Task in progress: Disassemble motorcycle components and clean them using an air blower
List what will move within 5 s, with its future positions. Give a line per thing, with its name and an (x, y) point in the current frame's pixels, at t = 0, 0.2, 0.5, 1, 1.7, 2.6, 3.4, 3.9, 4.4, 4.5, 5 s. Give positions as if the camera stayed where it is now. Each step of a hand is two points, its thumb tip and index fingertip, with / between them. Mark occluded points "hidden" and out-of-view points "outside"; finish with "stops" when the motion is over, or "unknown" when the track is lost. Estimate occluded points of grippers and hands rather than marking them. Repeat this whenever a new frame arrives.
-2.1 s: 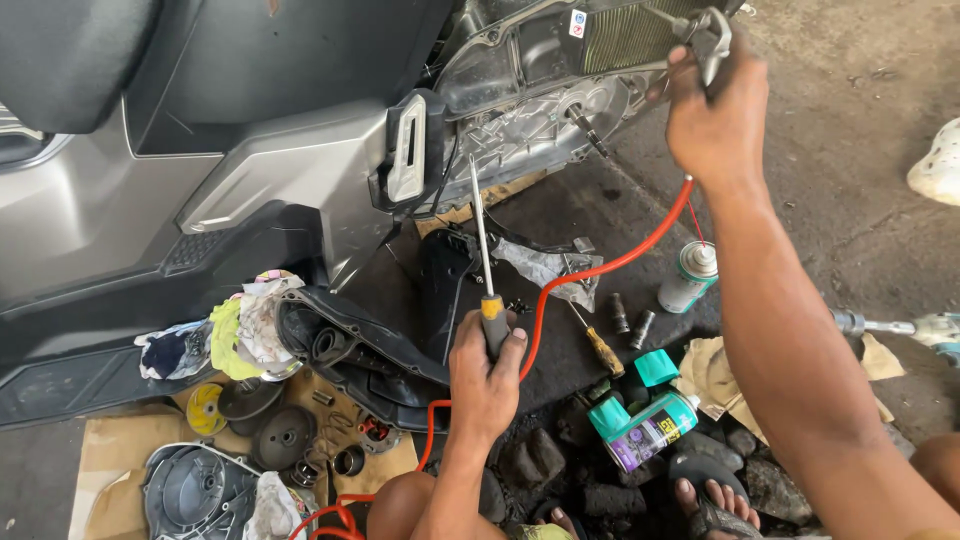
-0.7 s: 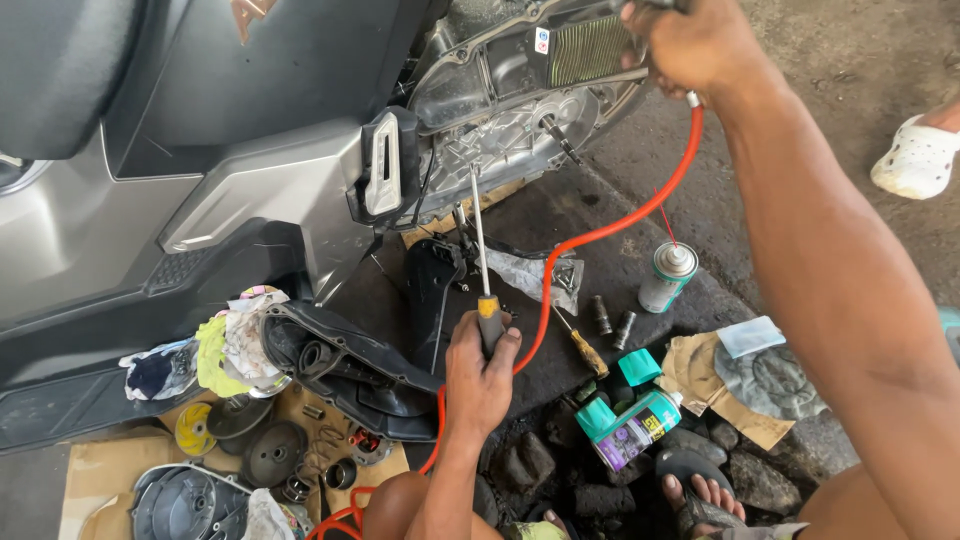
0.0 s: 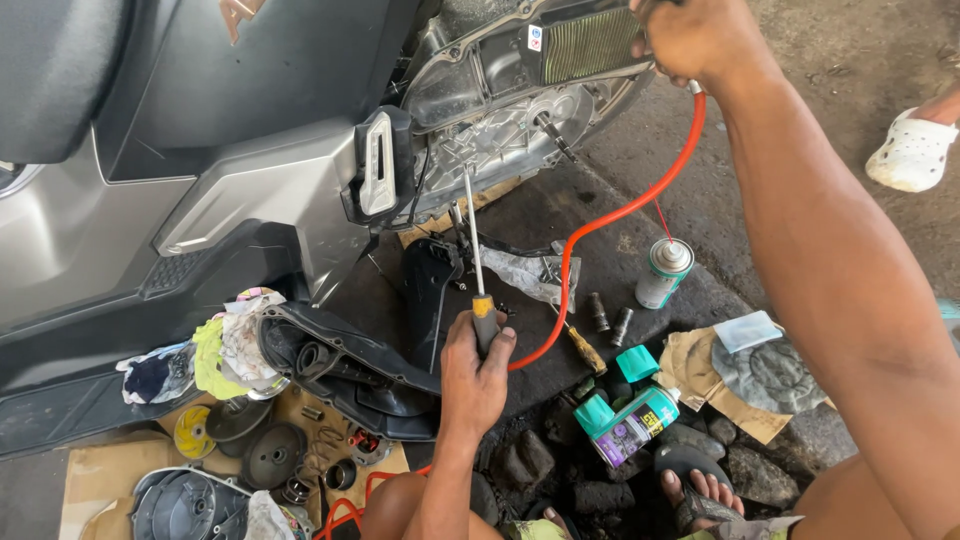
long screwdriver with grey and yellow handle: (482, 293) (483, 292) (483, 292) (486, 291) (490, 293) (492, 294) (497, 294) stops
air blow gun with red hose: (667, 12) (690, 12) (693, 17) (724, 10) (706, 17) (682, 96) (693, 100) (669, 111) (661, 114) (663, 113) (655, 113)
left hand: (508, 333)/(506, 326) (508, 334)/(507, 326) (508, 335)/(508, 327) (510, 334)/(509, 325) (514, 335)/(511, 326) (515, 336)/(511, 325) (518, 339)/(512, 326) (521, 338)/(511, 336) stops
right hand: (665, 14)/(635, 12) (689, 31)/(661, 46) (721, 41)/(685, 47) (743, 23)/(709, 27) (729, 54)/(690, 50) (663, 99)/(662, 94) (676, 107)/(675, 96) (648, 115)/(660, 87) (640, 113)/(649, 94) (638, 114)/(648, 91) (635, 127)/(644, 97)

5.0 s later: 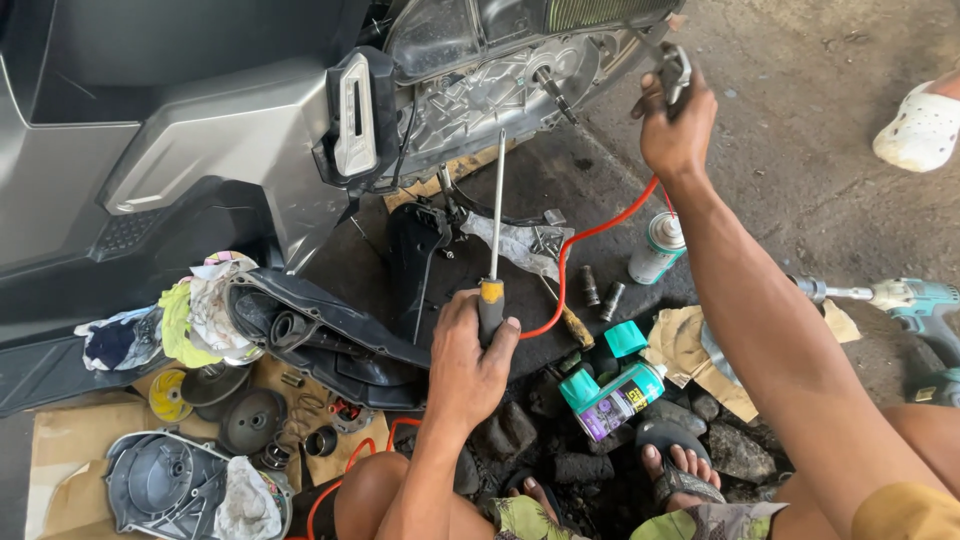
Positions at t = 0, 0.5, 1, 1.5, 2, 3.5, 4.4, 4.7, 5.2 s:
long screwdriver with grey and yellow handle: (494, 273) (496, 275) (497, 273) (484, 276) (459, 271) (465, 358) (478, 273) (448, 208) (425, 182)
air blow gun with red hose: (672, 72) (662, 69) (591, 86) (526, 92) (546, 92) (516, 456) (533, 460) stops
left hand: (511, 324)/(499, 321) (510, 325)/(500, 317) (512, 324)/(499, 313) (499, 326)/(488, 320) (482, 320)/(471, 322) (491, 399)/(483, 405) (499, 312)/(499, 338) (470, 241)/(474, 247) (445, 218)/(433, 207)
right hand: (649, 88)/(661, 53) (635, 85)/(644, 50) (571, 99)/(583, 58) (518, 124)/(513, 84) (537, 117)/(543, 68) (516, 452)/(513, 437) (500, 232)/(538, 253) (427, 163)/(417, 167) (404, 137)/(399, 143)

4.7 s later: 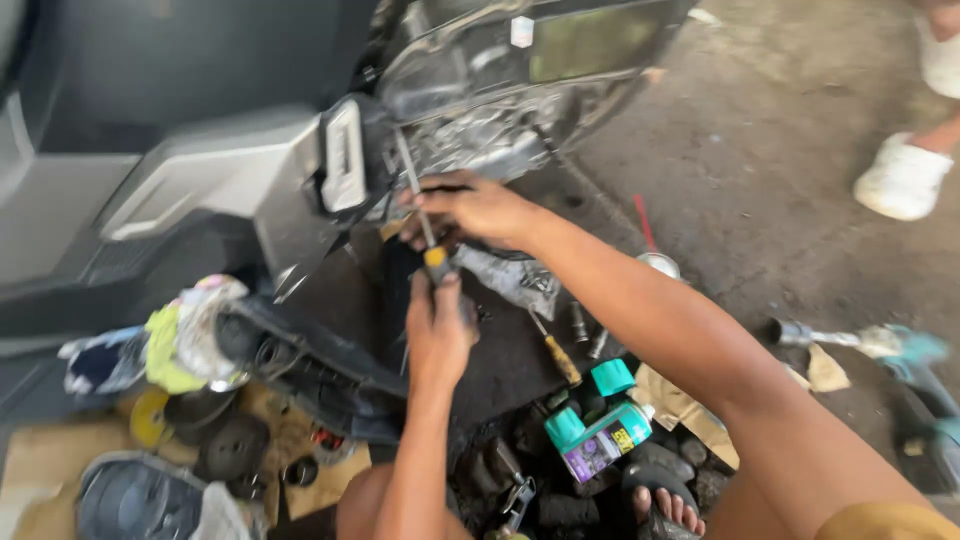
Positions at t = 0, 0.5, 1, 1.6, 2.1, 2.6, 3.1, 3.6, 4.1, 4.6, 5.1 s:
long screwdriver with grey and yellow handle: (432, 246) (412, 219) (408, 207) (397, 216) (397, 219) (395, 225) (401, 216) (396, 219) (390, 225) (391, 220) (398, 221)
left hand: (453, 278)/(457, 284) (428, 255)/(419, 244) (433, 252)/(391, 227) (378, 252)/(397, 262) (405, 253)/(391, 266) (378, 258)/(415, 270) (418, 267)/(419, 290) (407, 264)/(415, 297) (385, 273)/(413, 297) (362, 275)/(427, 292) (384, 259)/(435, 288)
right hand: (413, 203)/(404, 206) (394, 176)/(390, 182) (391, 168)/(385, 172) (395, 221)/(356, 214) (399, 218)/(401, 205) (393, 239)/(392, 218) (381, 223)/(396, 213) (375, 233)/(391, 208) (382, 233)/(391, 211) (379, 238)/(381, 217) (388, 233)/(378, 216)

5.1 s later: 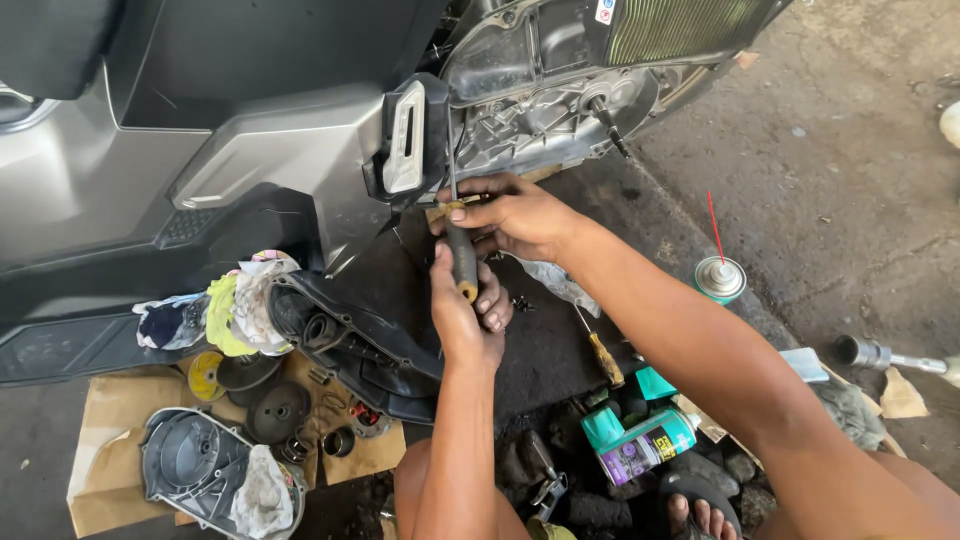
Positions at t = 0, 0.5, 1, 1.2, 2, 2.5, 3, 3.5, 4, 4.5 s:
long screwdriver with grey and yellow handle: (454, 207) (459, 203) (456, 205) (452, 208) (450, 213) (448, 208) (449, 214) (452, 206) (455, 214) (603, 256)
left hand: (438, 245)/(487, 278) (449, 247)/(495, 267) (440, 255)/(487, 258) (421, 255)/(472, 258) (462, 254)/(454, 265) (445, 252)/(451, 263) (448, 251)/(456, 260) (435, 242)/(462, 262) (443, 247)/(465, 263) (599, 282)/(600, 292)
right hand: (443, 218)/(434, 200) (449, 210)/(438, 190) (451, 174)/(436, 183) (443, 177)/(441, 182) (429, 169)/(450, 173) (434, 173)/(450, 175) (426, 174)/(448, 182) (431, 152)/(468, 130) (456, 99)/(469, 88) (695, 116)/(682, 109)

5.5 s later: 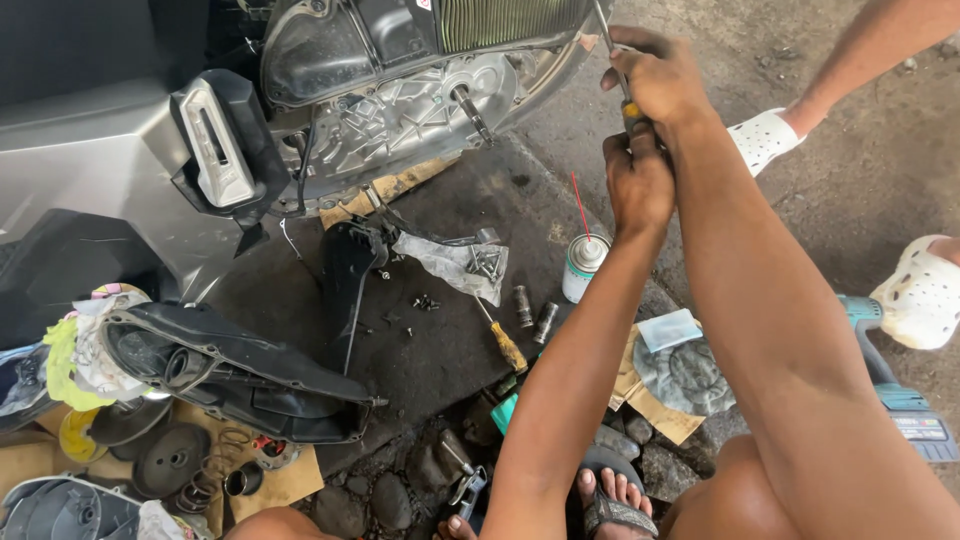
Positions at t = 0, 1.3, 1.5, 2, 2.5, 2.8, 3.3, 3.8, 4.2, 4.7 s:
long screwdriver with grey and yellow handle: (630, 105) (678, 66) (687, 73) (703, 65) (673, 77) (688, 68) (681, 70) stops
left hand: (637, 124)/(642, 141) (677, 49)/(713, 69) (675, 55)/(706, 69) (702, 33)/(708, 69) (685, 68)/(697, 70) (704, 48)/(698, 61) (700, 61)/(690, 57) (688, 73)/(672, 60) (674, 8)/(669, 31) (667, 17)/(663, 28)
right hand: (617, 53)/(603, 35) (744, 12)/(734, 18) (763, 6)/(740, 64) (722, 95)/(752, 109) (711, 106)/(707, 125) (716, 92)/(723, 97) (704, 110)/(723, 104) (751, 69)/(716, 113) (700, 100)/(722, 95) (691, 112)/(736, 120)

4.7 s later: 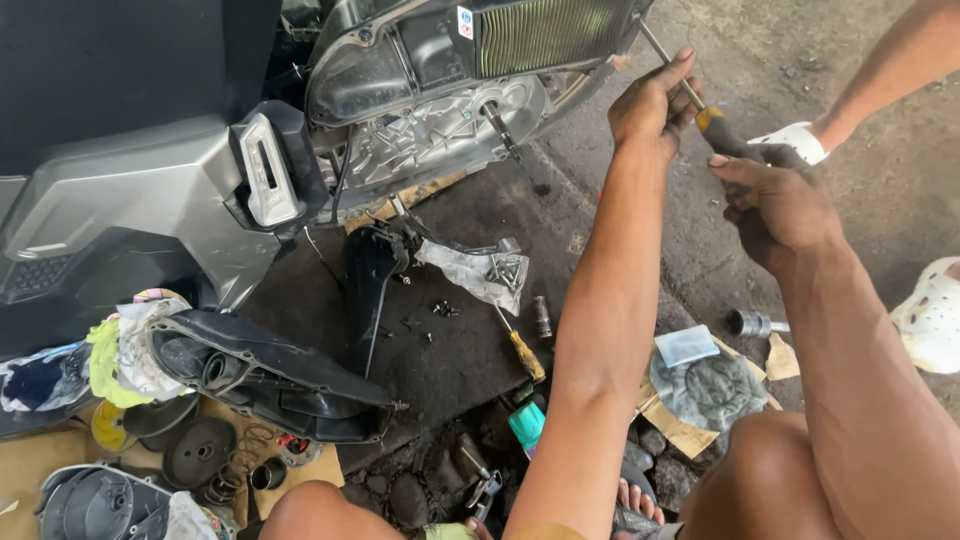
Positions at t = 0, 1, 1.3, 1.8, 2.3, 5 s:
long screwdriver with grey and yellow handle: (703, 112) (705, 111) (700, 115) (698, 120) (702, 118) (634, 63)
left hand: (694, 53)/(689, 62) (680, 47)/(677, 59) (669, 53)/(684, 53) (665, 47)/(672, 56) (636, 4)/(648, 9) unknown
right hand: (716, 157)/(760, 168) (728, 155)/(745, 157) (749, 151)/(713, 150) (722, 161)/(731, 155) (711, 157)/(722, 153) (703, 82)/(640, 112)

